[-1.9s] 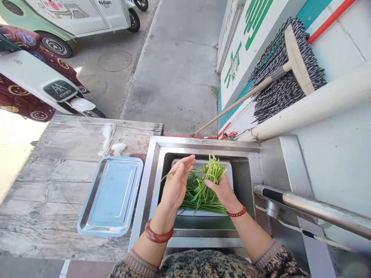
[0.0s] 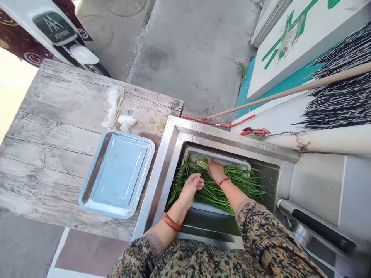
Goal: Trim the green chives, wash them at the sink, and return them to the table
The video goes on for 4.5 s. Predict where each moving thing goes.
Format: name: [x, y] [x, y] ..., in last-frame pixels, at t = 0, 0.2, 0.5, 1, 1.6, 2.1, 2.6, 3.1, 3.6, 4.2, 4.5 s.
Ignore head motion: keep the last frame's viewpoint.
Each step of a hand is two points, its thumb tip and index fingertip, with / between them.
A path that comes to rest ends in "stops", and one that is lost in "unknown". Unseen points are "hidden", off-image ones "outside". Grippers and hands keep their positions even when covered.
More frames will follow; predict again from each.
bunch of green chives: [202, 166] [218, 170] [272, 203] [250, 224] [182, 261] [107, 181] [111, 175] stops
bunch of green chives: hidden hidden hidden hidden hidden hidden hidden hidden hidden [204, 166] [205, 179]
loose pile of green chives: [213, 189] [213, 189] [213, 189] [213, 189] [213, 189] [213, 189] [213, 189] [209, 191] [214, 187] [222, 191] [222, 191]
left hand: [201, 176]/[201, 175] [200, 177]/[199, 175] [217, 192]/[215, 179] [231, 237]/[224, 199] [166, 259]/[166, 215] [126, 175]/[105, 160] [193, 171]/[192, 156] [216, 185]/[218, 177] [209, 173]/[212, 171] [213, 169]/[213, 166] [214, 181]/[214, 176]
right hand: [210, 170]/[208, 160] [222, 176]/[220, 167] [264, 204]/[264, 200] [242, 229]/[242, 221] unknown

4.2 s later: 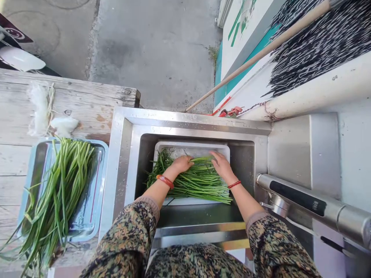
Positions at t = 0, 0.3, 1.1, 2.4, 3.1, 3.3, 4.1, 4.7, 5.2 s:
bunch of green chives: [183, 164] [187, 177] [186, 166] [191, 167] [187, 166] [209, 195] [193, 194] [164, 182] [196, 183]
left hand: [193, 165]/[192, 161] [196, 177]/[196, 171] [199, 175]/[197, 164] [202, 172]/[203, 164] [198, 170]/[198, 168] [218, 197]/[224, 196] [195, 208]/[198, 193] [199, 175]/[196, 161] [196, 169]/[197, 157]
right hand: [211, 163]/[208, 155] [212, 165]/[209, 157] [218, 167]/[217, 162] [215, 161]/[210, 161] [203, 176]/[202, 169] unknown

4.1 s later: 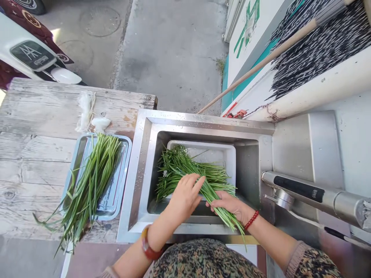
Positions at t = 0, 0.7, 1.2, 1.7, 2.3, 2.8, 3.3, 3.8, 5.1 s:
bunch of green chives: [200, 184] [174, 168] [203, 174] [181, 156] [199, 162] [202, 165] [209, 174] [217, 177] [50, 205]
left hand: [202, 196]/[205, 183] [206, 164]/[203, 152] [204, 162]/[204, 151] [198, 153]/[198, 152] [200, 162]/[201, 165] [189, 157]/[192, 157] [188, 167]/[190, 167] [179, 170]/[174, 159] [50, 193]/[44, 189]
right hand: [210, 206]/[208, 202] [194, 164]/[191, 152] unknown

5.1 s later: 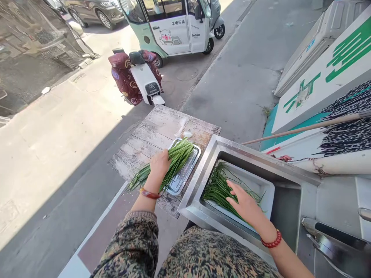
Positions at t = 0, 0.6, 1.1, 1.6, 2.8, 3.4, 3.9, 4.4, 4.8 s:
bunch of green chives: [162, 165] [169, 165] [169, 168] [168, 168] [170, 161] stops
loose pile of green chives: [223, 193] [223, 193] [223, 193] [223, 193] [223, 193] [229, 190] [231, 189] [233, 187] [240, 192]
left hand: [170, 159]/[167, 156] [179, 163]/[174, 154] [185, 163]/[177, 149] [183, 161]/[177, 150] [180, 160]/[177, 151] [232, 197]/[233, 194] [233, 196]/[233, 194] [232, 190]/[232, 188] [238, 182]/[241, 176]
right hand: [230, 197]/[226, 181] [219, 176]/[215, 175] unknown

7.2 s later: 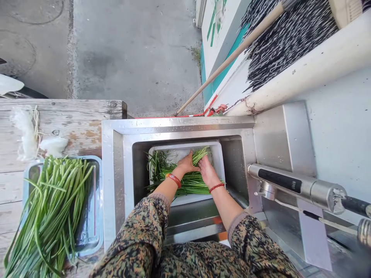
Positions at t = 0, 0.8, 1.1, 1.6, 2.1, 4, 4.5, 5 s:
bunch of green chives: [187, 162] [184, 164] [187, 170] [164, 183] [196, 227] [171, 162] [116, 217] [122, 228]
left hand: [198, 171]/[193, 154] [192, 170]/[192, 159] [195, 179]/[194, 158] [185, 195]/[182, 184] [198, 234]/[208, 213] [186, 168]/[186, 162] [113, 205]/[120, 199] [120, 258]/[140, 233]
right hand: [205, 156]/[195, 155] [210, 156]/[197, 159] [205, 162]/[195, 160] [225, 182]/[204, 184] [196, 195]/[175, 214] [168, 175]/[169, 165] [203, 223]/[199, 167] [187, 210]/[178, 195]

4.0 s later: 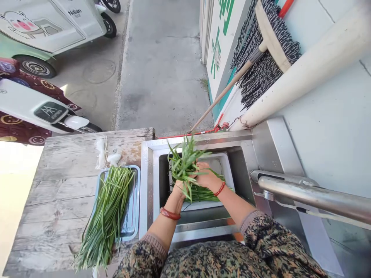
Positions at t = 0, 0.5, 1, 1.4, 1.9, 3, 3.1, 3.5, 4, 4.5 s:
bunch of green chives: [187, 166] [157, 192] [158, 204] [197, 186] [151, 244] [104, 216] [107, 214] [107, 210] stops
loose pile of green chives: [201, 192] [201, 192] [201, 192] [201, 192] [201, 192] [201, 192] [201, 192] [201, 192] [196, 189] [199, 184]
left hand: [197, 170]/[198, 166] [156, 185]/[158, 183] [161, 209]/[169, 202] [211, 234]/[199, 204] [167, 237]/[166, 207] [117, 208]/[98, 200] [119, 207]/[100, 198] [143, 191]/[141, 183] [199, 204]/[200, 197] [196, 196]/[197, 191]
right hand: [185, 175]/[185, 169] [206, 198]/[203, 165] [199, 203]/[192, 190] [218, 192]/[213, 187] [177, 222]/[165, 216] [194, 192]/[190, 176] [198, 187]/[195, 172] [216, 174]/[214, 167] [205, 187]/[202, 182] [209, 174]/[203, 168]

